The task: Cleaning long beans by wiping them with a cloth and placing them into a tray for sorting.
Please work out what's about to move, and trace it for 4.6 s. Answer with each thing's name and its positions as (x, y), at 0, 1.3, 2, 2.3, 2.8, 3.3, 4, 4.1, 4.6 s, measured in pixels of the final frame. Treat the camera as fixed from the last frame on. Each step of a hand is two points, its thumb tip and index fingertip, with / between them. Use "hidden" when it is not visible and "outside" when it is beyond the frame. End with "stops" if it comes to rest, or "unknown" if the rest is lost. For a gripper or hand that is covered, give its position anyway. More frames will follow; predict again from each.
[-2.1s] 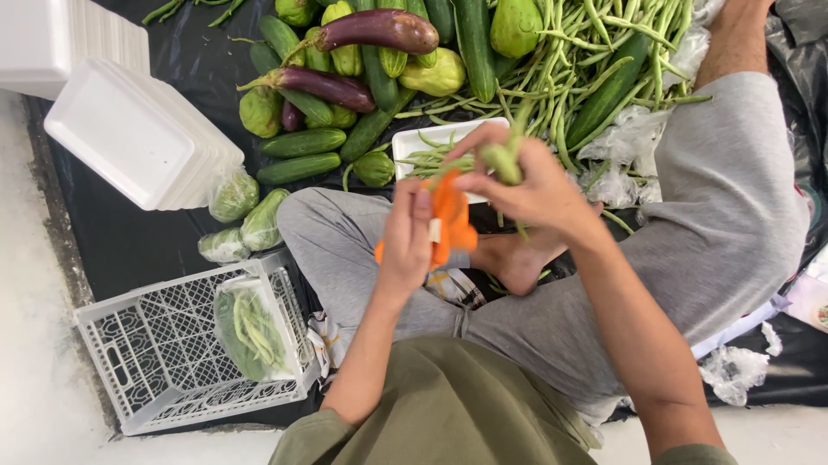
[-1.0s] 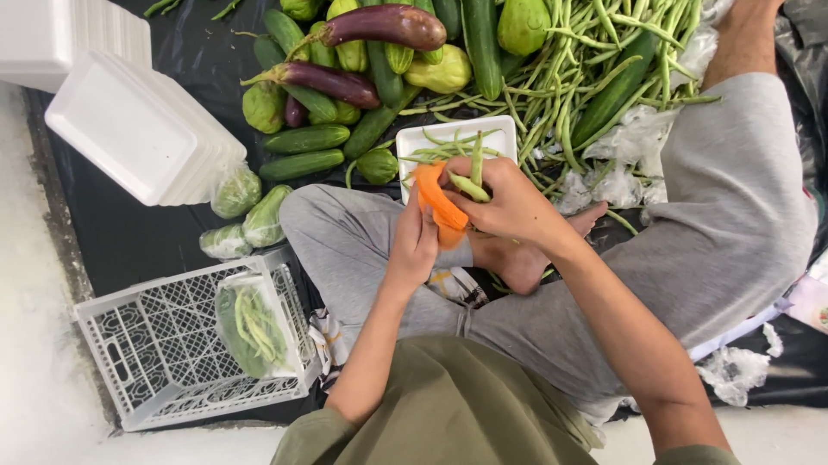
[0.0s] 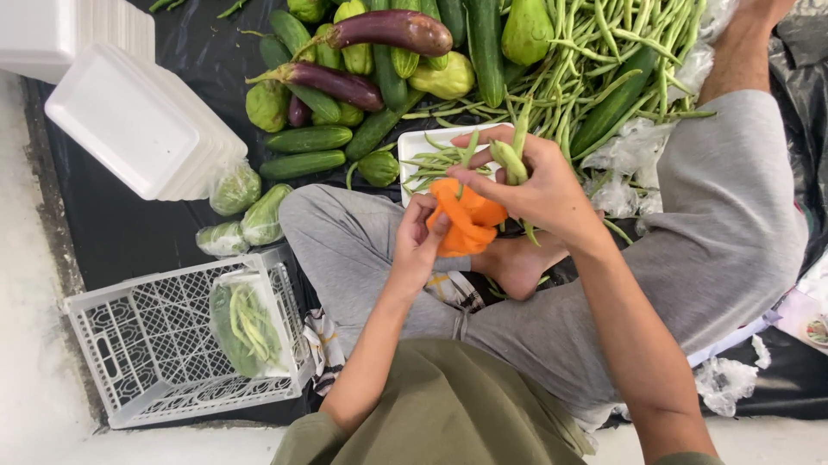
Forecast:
orange cloth: (466, 217) (459, 245) (436, 256) (434, 251) (419, 191) (465, 237) (447, 241) (444, 244) (462, 257)
bunch of long green beans: (512, 158) (541, 136) (518, 146) (525, 156) (499, 169) (488, 179) (467, 191) (469, 183) (566, 124)
left hand: (448, 213)/(444, 210) (452, 224)/(454, 222) (411, 223)/(421, 217) (403, 211)/(408, 224) (386, 190)/(396, 204) (435, 209)/(445, 197) (417, 204)/(426, 199) (419, 201)/(436, 205) (453, 229)/(466, 234)
right hand: (464, 183)/(460, 144) (478, 147)/(488, 143) (475, 149)/(482, 160) (483, 140)/(503, 170) (453, 175)/(476, 182) (452, 211)/(457, 198) (434, 218)/(441, 197) (432, 206)/(442, 191) (547, 104)/(530, 117)

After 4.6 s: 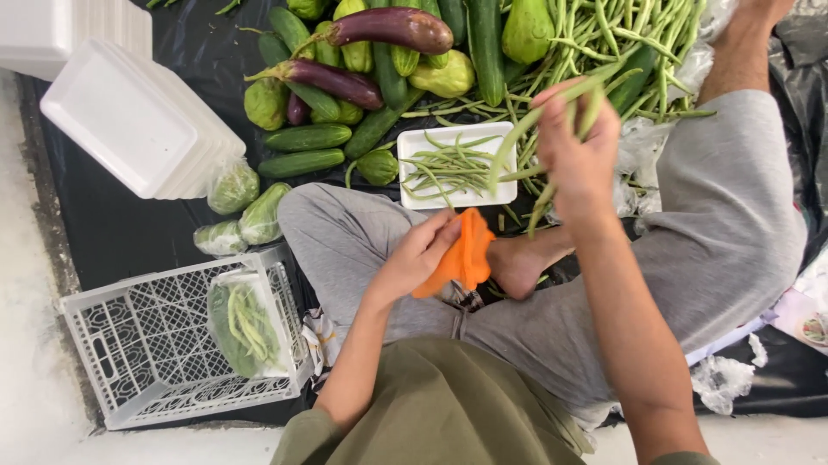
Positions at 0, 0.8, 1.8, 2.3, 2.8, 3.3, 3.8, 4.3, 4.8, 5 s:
orange cloth: (462, 253) (405, 178) (445, 216) (446, 218) (455, 219) (455, 207) (443, 199) (457, 209) (423, 201) (416, 203)
bunch of long green beans: (567, 119) (476, 175) (494, 172) (484, 169) (494, 165) (517, 152) (493, 165) (582, 121) (522, 150) (491, 172)
left hand: (452, 225)/(466, 230) (414, 212)/(419, 184) (431, 211)/(427, 178) (426, 205)/(437, 187) (436, 215)/(433, 175) (442, 216)/(450, 182) (433, 223)/(449, 195) (433, 225)/(447, 232) (414, 208)/(426, 201) (402, 200)/(409, 190)
right hand: (548, 99)/(531, 112) (439, 196)/(453, 188) (463, 188)/(467, 202) (446, 198)/(446, 169) (454, 170)/(462, 168) (469, 156)/(474, 152) (450, 175)/(457, 162) (527, 117)/(546, 119) (475, 159)/(486, 148) (467, 188)/(469, 171)

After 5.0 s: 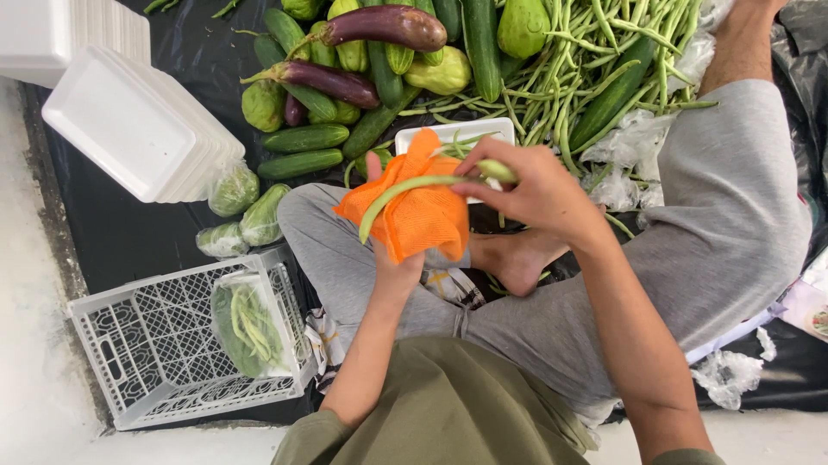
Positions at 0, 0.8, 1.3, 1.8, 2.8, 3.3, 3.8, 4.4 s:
orange cloth: (411, 204) (382, 205) (453, 192) (472, 238) (438, 272) (415, 257) (373, 214) (473, 241)
bunch of long green beans: (486, 172) (502, 212) (477, 214) (492, 169) (509, 144) (513, 169) (503, 194) (470, 197)
left hand: (397, 202)/(404, 191) (367, 192)/(363, 187) (435, 205)/(434, 183) (446, 212)/(472, 209) (408, 235)/(420, 244) (372, 228)/(424, 223) (365, 209)/(401, 185) (457, 216)/(449, 185)
right hand: (462, 189)/(464, 171) (498, 224)/(486, 226) (474, 231)/(459, 228) (452, 177)/(451, 167) (484, 153)/(495, 146) (493, 123)/(470, 121) (492, 130)/(463, 151) (445, 166)/(421, 168)

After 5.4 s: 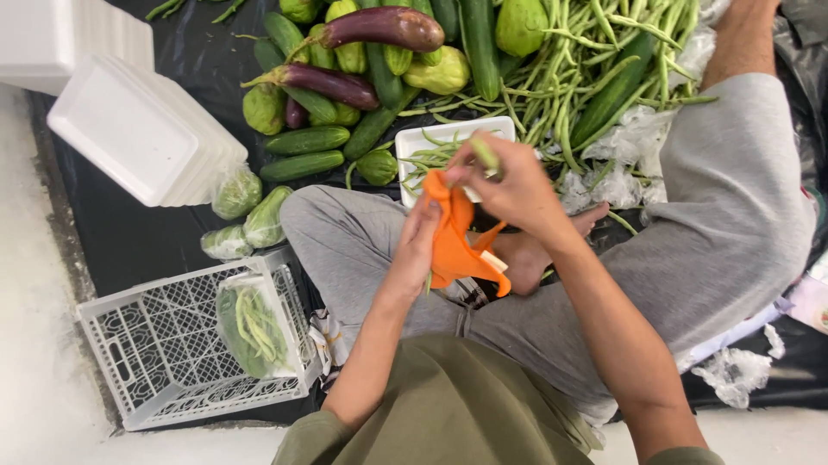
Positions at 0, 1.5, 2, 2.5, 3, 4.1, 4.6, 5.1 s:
orange cloth: (458, 240) (328, 176) (381, 167) (409, 169) (427, 198) (449, 237) (453, 236) (463, 253)
bunch of long green beans: (485, 158) (438, 216) (458, 188) (470, 184) (462, 165) (480, 161) (529, 135) (569, 123)
left hand: (430, 208)/(434, 186) (355, 203)/(371, 178) (376, 201)/(375, 165) (371, 202)/(416, 170) (409, 206)/(420, 179) (418, 213)/(440, 202) (433, 219)/(461, 212) (454, 259)/(467, 253)
right hand: (449, 173)/(453, 165) (431, 235)/(431, 210) (428, 203)/(429, 192) (435, 186)/(433, 176) (427, 203)/(457, 174) (447, 181)/(444, 165) (478, 146)/(488, 148) (526, 115)/(537, 122)

